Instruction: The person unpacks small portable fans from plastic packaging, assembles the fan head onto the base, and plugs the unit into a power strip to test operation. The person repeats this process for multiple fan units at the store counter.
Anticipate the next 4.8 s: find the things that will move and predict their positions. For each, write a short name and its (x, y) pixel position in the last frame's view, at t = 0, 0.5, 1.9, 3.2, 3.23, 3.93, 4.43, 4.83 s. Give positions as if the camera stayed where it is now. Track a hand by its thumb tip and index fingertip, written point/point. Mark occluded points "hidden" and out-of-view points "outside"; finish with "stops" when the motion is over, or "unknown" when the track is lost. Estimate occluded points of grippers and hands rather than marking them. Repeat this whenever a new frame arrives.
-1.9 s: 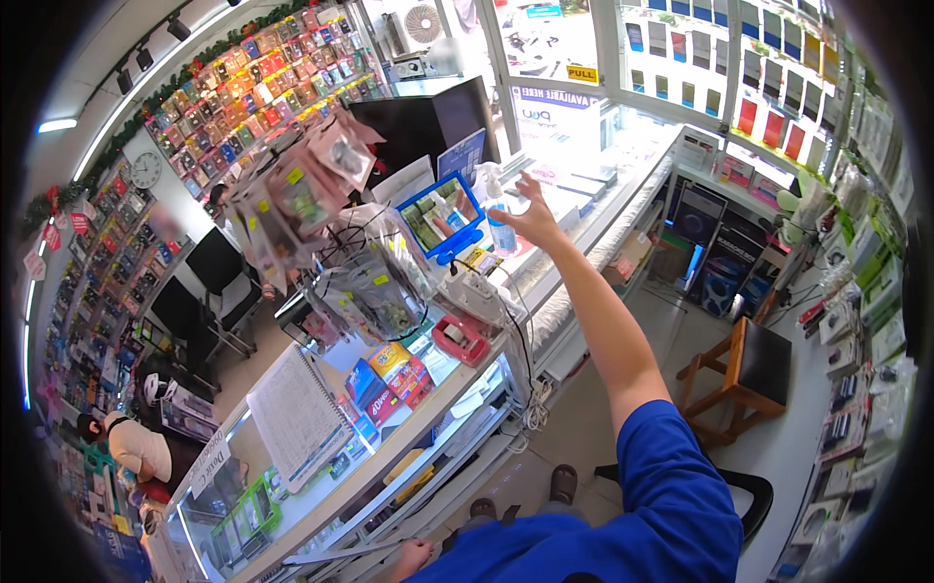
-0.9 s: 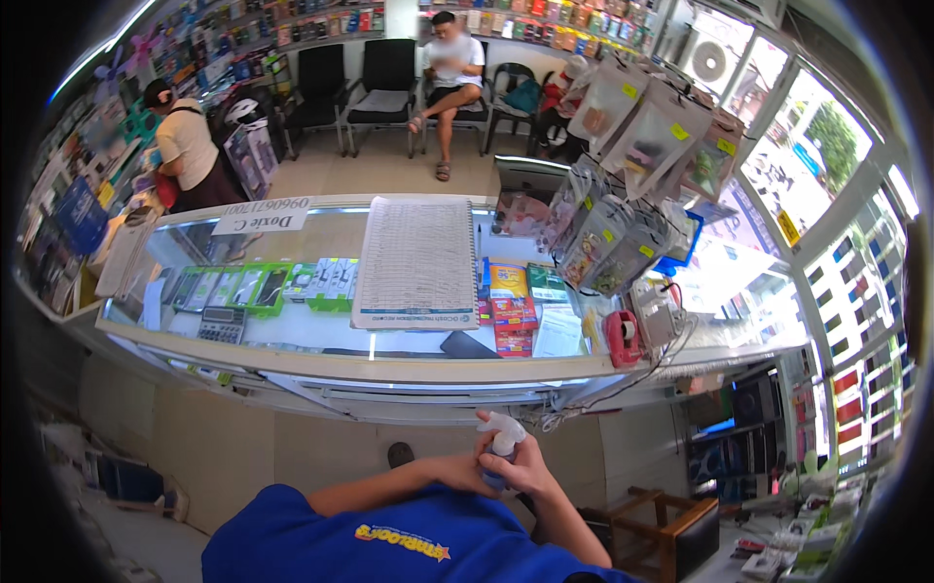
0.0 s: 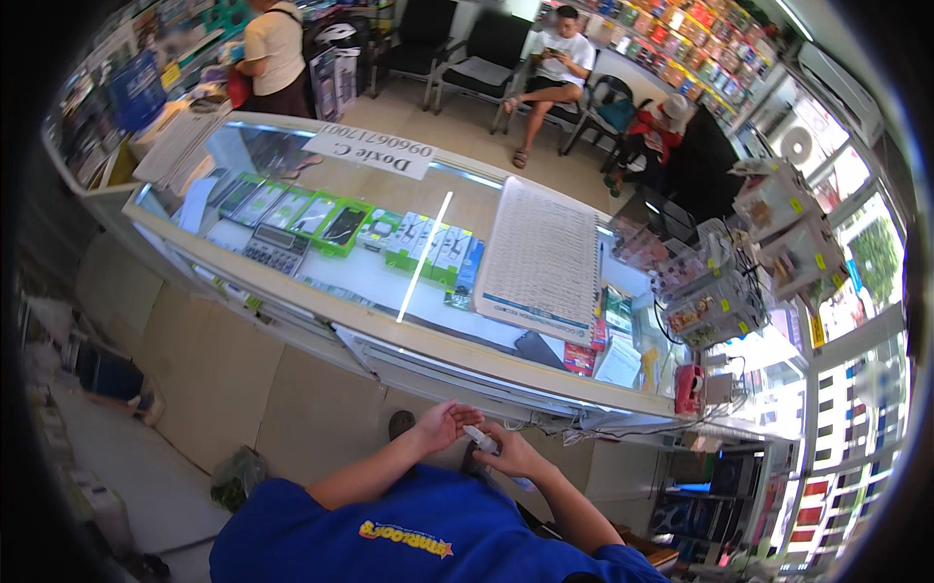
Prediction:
small clear spray bottle with blue label: (498, 456) (508, 459) (366, 519) (435, 581) (434, 576) outside outside outside
left hand: (453, 399)/(472, 409) (434, 424)/(456, 422) (333, 564)/(324, 548) outside outside outside outside (271, 541)/(240, 536)
right hand: (478, 457)/(478, 433) (481, 468)/(475, 451) (355, 553)/(346, 550) outside outside outside outside (247, 533)/(229, 525)

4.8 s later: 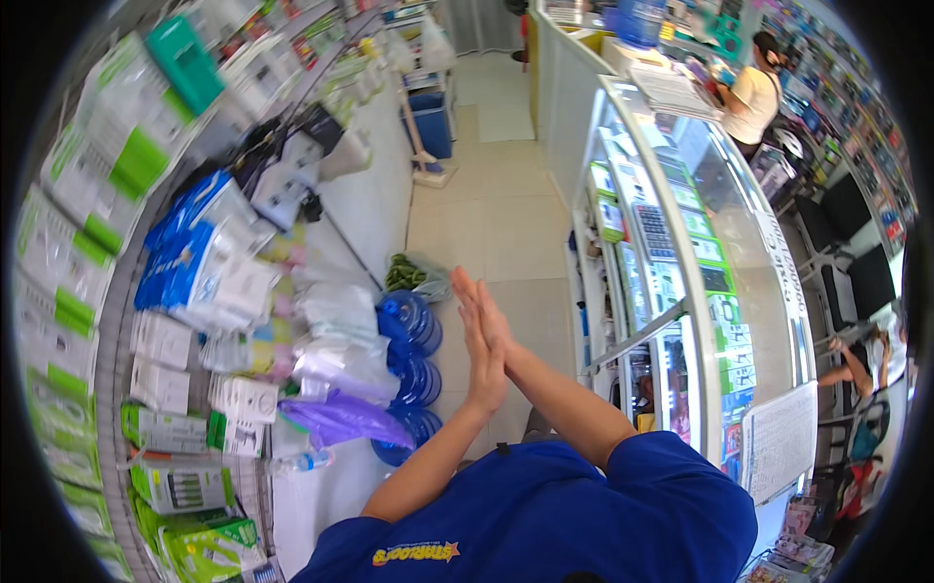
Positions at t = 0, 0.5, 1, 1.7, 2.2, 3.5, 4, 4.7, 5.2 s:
left hand: (474, 329)/(453, 296) (577, 247)/(581, 235) (595, 146)/(607, 133) (684, 257)/(708, 266) (724, 250)/(732, 289) (705, 248)/(729, 265) (712, 227)/(741, 231) (690, 245)/(727, 264) (702, 218)/(702, 254)
right hand: (463, 303)/(449, 282) (554, 241)/(532, 225) (584, 178)/(603, 158) (697, 243)/(715, 230) (740, 295)/(711, 251) (690, 220)/(719, 221) (718, 214)/(755, 214) (746, 266)/(731, 222) (713, 213)/(674, 192)

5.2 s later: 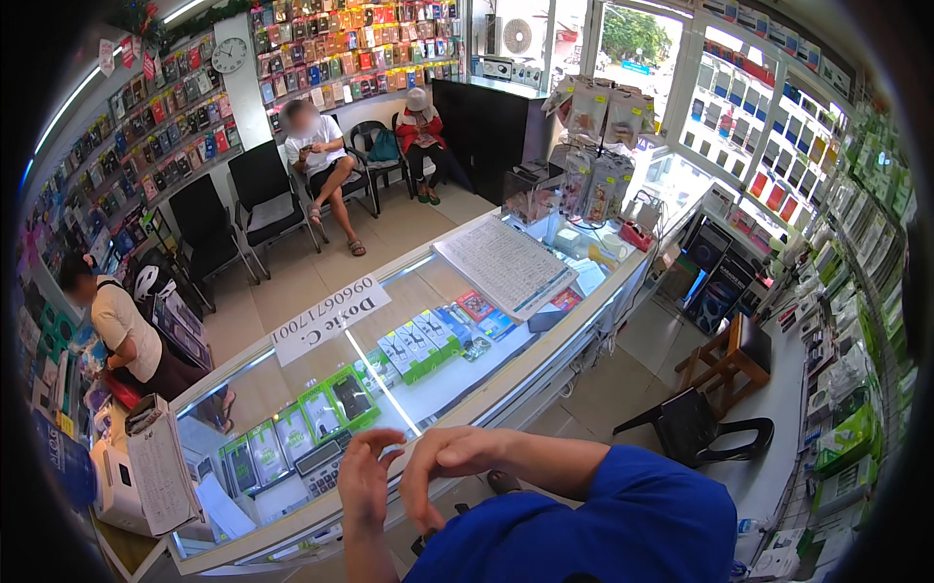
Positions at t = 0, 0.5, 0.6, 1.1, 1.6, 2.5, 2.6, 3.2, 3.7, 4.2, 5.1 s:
left hand: (365, 453)/(400, 438) (361, 474)/(365, 425) (369, 486)/(357, 435) (416, 494)/(417, 458) (377, 453)/(424, 443) (387, 427)/(389, 390) (423, 436)/(413, 391) (419, 450)/(442, 445) (419, 460)/(413, 439) (395, 445)/(351, 390) unknown
right hand: (436, 460)/(422, 515) (359, 470)/(321, 449) (356, 504)/(304, 471) (380, 477)/(362, 425) (406, 432)/(374, 489) (418, 447)/(390, 430) (408, 486)/(366, 455) (383, 424)/(357, 439) (376, 462)/(352, 451) (430, 478)/(363, 415) unknown

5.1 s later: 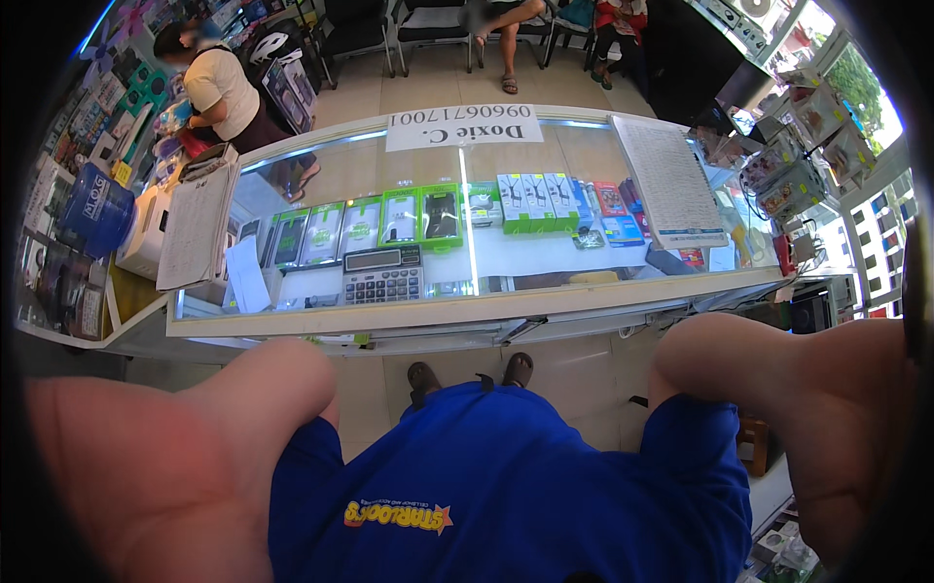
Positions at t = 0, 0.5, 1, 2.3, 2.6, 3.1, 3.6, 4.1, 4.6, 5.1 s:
purple portable fan in clear plastic bag: hidden hidden hidden (130, 115) (130, 115) (130, 115) (130, 115) (322, 140) (362, 222) (441, 214)

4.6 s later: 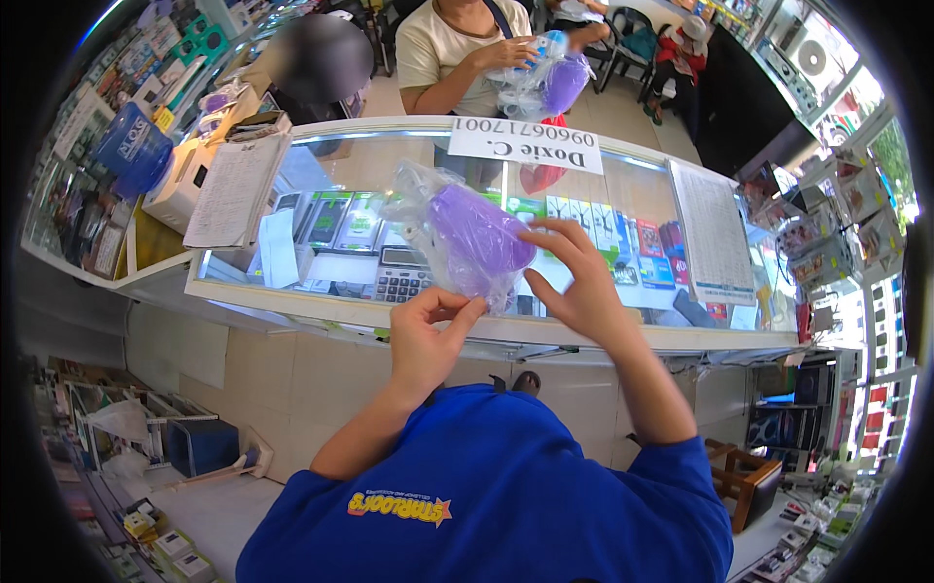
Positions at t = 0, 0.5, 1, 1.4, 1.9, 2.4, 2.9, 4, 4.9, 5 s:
purple portable fan in clear plastic bag: (461, 238) (530, 242) (566, 258) (600, 258) (685, 313) (664, 311) (663, 307) (645, 300) stops
left hand: (477, 303)/(470, 304) (509, 303)/(524, 287) (535, 309)/(542, 300) (564, 310)/(571, 300) (611, 287)/(619, 284) (599, 301)/(601, 292) (597, 308)/(599, 298) (592, 293)/(587, 282) (584, 295)/(585, 287) (582, 295)/(584, 287)
right hand: (531, 282)/(522, 242) (529, 307)/(527, 295) (541, 323)/(544, 316) (568, 315)/(577, 305) (624, 304)/(631, 297) (608, 310)/(615, 302) (607, 317)/(618, 319) (602, 306)/(614, 307) (592, 301)/(611, 300) (592, 300)/(612, 300)

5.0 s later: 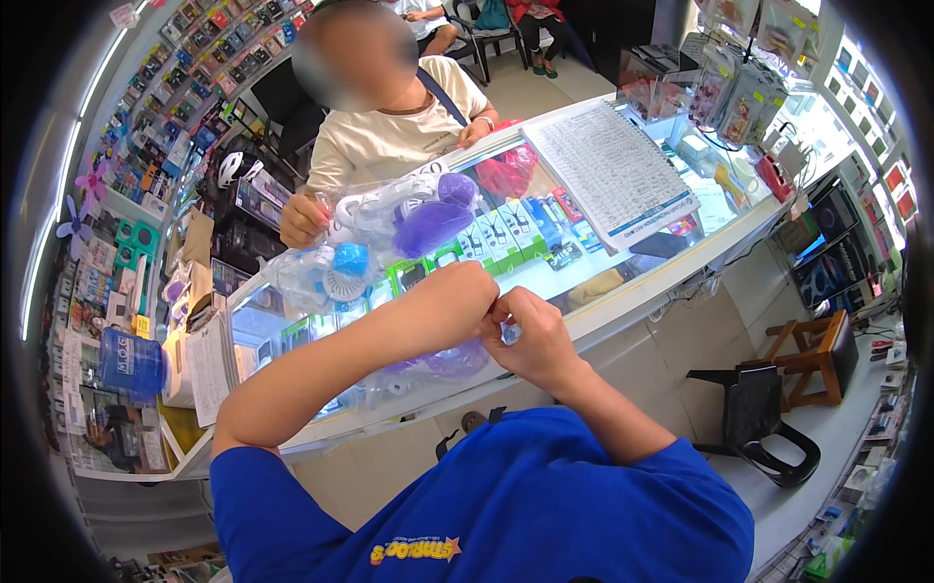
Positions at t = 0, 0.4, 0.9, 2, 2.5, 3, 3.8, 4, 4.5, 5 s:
purple portable fan in clear plastic bag: (428, 354) (439, 346) (440, 346) (438, 340) (447, 335) (436, 322) (438, 328) (455, 333) (458, 323) (454, 321)
left hand: (476, 324)/(476, 314) (482, 315)/(472, 307) (482, 309)/(471, 304) (478, 296)/(467, 292) (471, 316)/(463, 310) (439, 279)/(434, 279) (442, 366)/(421, 290) (451, 370)/(439, 295) (456, 355)/(442, 286) (440, 352)/(416, 300)
right hand: (488, 323)/(500, 316) (491, 315)/(503, 306) (486, 312)/(501, 304) (498, 295)/(497, 294) (500, 292)/(501, 289) (496, 316)/(495, 303) (518, 334)/(518, 322) (498, 326)/(490, 312) (492, 329)/(482, 293) (492, 314)/(476, 281)

